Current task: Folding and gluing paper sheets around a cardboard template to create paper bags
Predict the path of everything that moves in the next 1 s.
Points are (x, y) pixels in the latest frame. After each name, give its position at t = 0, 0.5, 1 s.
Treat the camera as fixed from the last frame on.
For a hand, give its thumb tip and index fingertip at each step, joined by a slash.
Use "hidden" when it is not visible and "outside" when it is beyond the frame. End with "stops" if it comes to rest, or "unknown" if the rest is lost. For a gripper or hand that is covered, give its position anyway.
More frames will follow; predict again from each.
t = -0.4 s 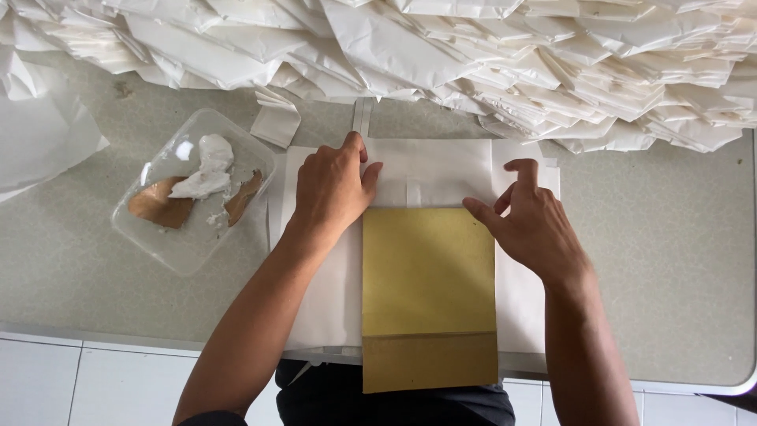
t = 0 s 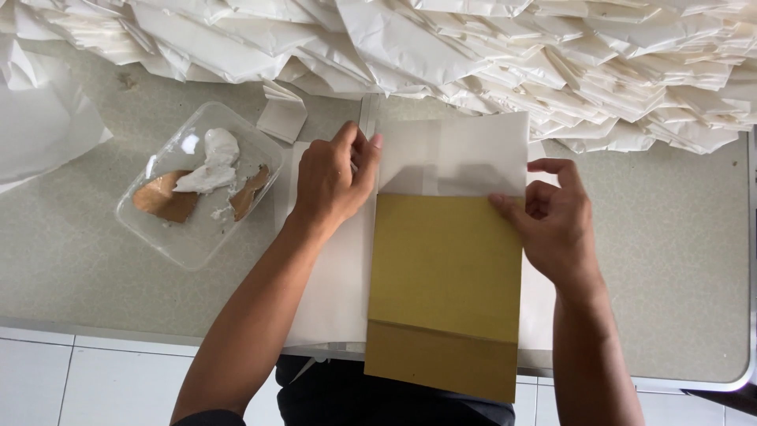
yellow cardboard template: (444, 292) (477, 247) (491, 183)
white folded paper bag: (451, 157) (455, 117) (375, 332)
left hand: (374, 142)/(361, 159) (367, 165)/(378, 189) (390, 169)/(390, 191)
right hand: (491, 200)/(525, 174) (531, 143)/(571, 121) (355, 226)/(337, 206)

